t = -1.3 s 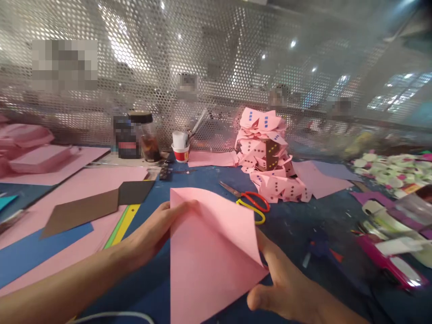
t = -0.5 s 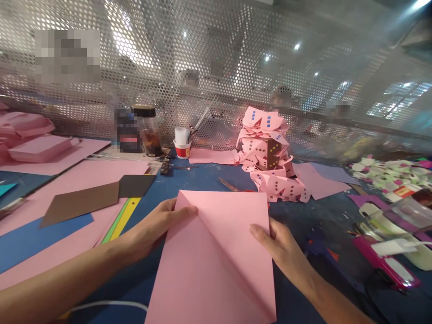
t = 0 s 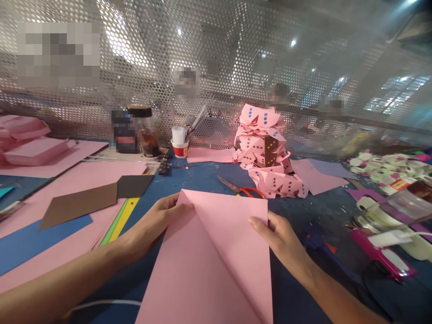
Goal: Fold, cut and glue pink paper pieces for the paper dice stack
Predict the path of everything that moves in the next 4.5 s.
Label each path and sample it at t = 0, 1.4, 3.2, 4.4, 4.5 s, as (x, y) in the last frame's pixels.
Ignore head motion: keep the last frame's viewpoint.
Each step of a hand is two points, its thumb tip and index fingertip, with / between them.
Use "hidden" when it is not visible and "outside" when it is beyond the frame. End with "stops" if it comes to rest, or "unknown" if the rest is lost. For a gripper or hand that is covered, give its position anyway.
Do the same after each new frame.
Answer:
pink paper sheet with diagonal crease: (215, 257) (207, 259) (187, 217) (206, 207) (201, 208)
left hand: (195, 208)/(197, 207) (198, 202)/(195, 207) (177, 183)/(178, 182) unknown
right hand: (250, 217)/(255, 229) (246, 220)/(244, 227) (251, 217)/(236, 218) (261, 204)/(256, 198) (262, 202)/(256, 196)

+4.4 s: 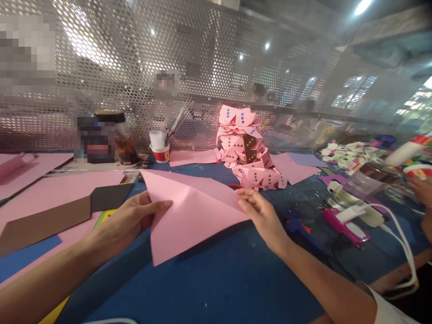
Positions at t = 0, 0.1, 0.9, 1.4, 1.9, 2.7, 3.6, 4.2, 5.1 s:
pink paper sheet with diagonal crease: (190, 209) (185, 211) (176, 213) (167, 207) (142, 180) (142, 183) (133, 185) (131, 188) (133, 189)
scissors with red and yellow handles: (234, 187) (234, 187) (233, 201) (238, 202) (240, 221) (242, 226) (237, 234) (235, 239) (234, 241)
right hand: (242, 198)/(238, 194) (244, 197)/(238, 192) (246, 210)/(242, 201) (237, 215)/(242, 209) (243, 252)/(229, 243) (245, 257)/(228, 249) (243, 267)/(227, 260) (239, 277)/(223, 266) (234, 270)/(224, 265)

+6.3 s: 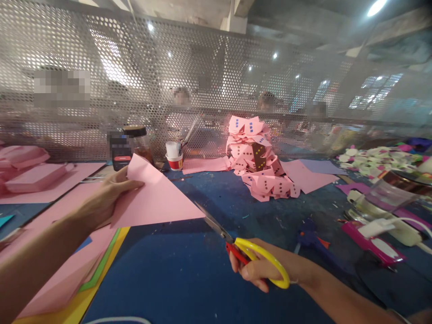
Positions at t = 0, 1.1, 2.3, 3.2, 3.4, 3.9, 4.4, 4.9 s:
pink paper sheet with diagonal crease: (153, 196) (152, 196) (155, 196) (154, 196) (154, 196) (154, 197) (149, 195) (133, 181)
scissors with red and yellow handles: (243, 249) (243, 250) (243, 250) (243, 249) (244, 249) (243, 250) (244, 255) (250, 219)
left hand: (148, 185)/(146, 174) (145, 187)/(147, 170) (147, 186)/(148, 170) (147, 186)/(147, 169) (147, 186)/(148, 168) (146, 187)/(147, 171) (148, 181)/(147, 167) (124, 168)/(124, 157)
right hand: (244, 279)/(236, 274) (245, 281)/(237, 275) (245, 284)/(234, 275) (244, 281)/(239, 278) (244, 281)/(240, 278) (244, 281)/(239, 276) (247, 288)/(234, 278) (249, 226)/(252, 221)

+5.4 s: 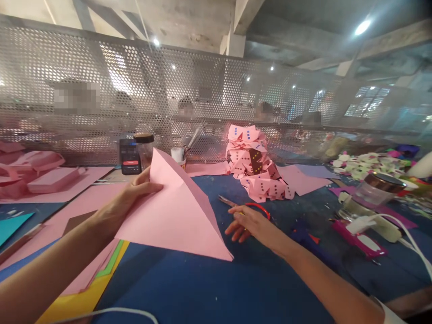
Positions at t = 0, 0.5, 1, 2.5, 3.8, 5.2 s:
pink paper sheet with diagonal crease: (177, 212) (192, 224) (203, 230) (199, 275) (216, 288) (215, 284)
left hand: (171, 186)/(172, 164) (183, 204)/(184, 188) (201, 259)/(211, 231) (199, 219)/(198, 228) (203, 241)/(210, 238) (203, 242)/(210, 234)
right hand: (234, 213)/(229, 215) (230, 215)/(230, 209) (229, 222)/(234, 197) (219, 208)/(221, 214) (214, 218)/(215, 222) (215, 219)/(213, 216)

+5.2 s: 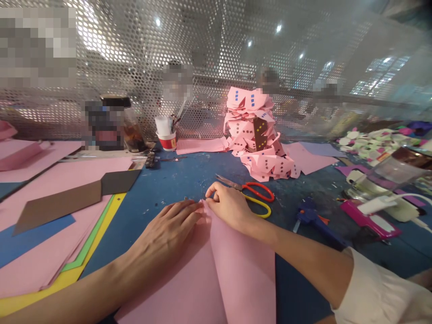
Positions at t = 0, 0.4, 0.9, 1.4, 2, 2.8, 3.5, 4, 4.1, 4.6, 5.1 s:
right hand: (211, 200)/(209, 197) (211, 200)/(209, 197) (212, 200)/(209, 198) (210, 200)/(209, 198) (212, 201)/(209, 199) (214, 201)/(209, 199) (214, 201)/(211, 198) (215, 203)/(210, 199) (215, 203)/(210, 200) (215, 205)/(215, 200) (223, 208)/(218, 204)

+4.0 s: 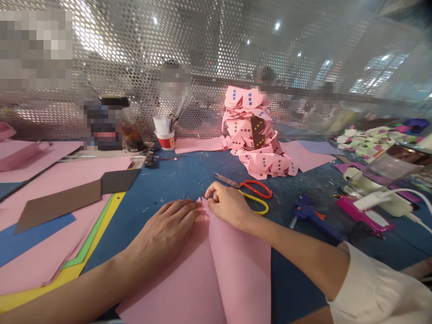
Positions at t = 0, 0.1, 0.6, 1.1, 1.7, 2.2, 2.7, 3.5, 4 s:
left hand: (192, 225)/(203, 218) (192, 224)/(204, 217) (198, 226)/(204, 218) (199, 228)/(205, 219) (200, 230)/(205, 221) stops
right hand: (214, 201)/(208, 197) (214, 201)/(208, 198) (213, 203)/(213, 198) (221, 206)/(216, 202) (223, 207)/(216, 204) (223, 207)/(216, 204) (223, 207)/(216, 204) (221, 205)/(219, 202) (220, 203)/(218, 200)

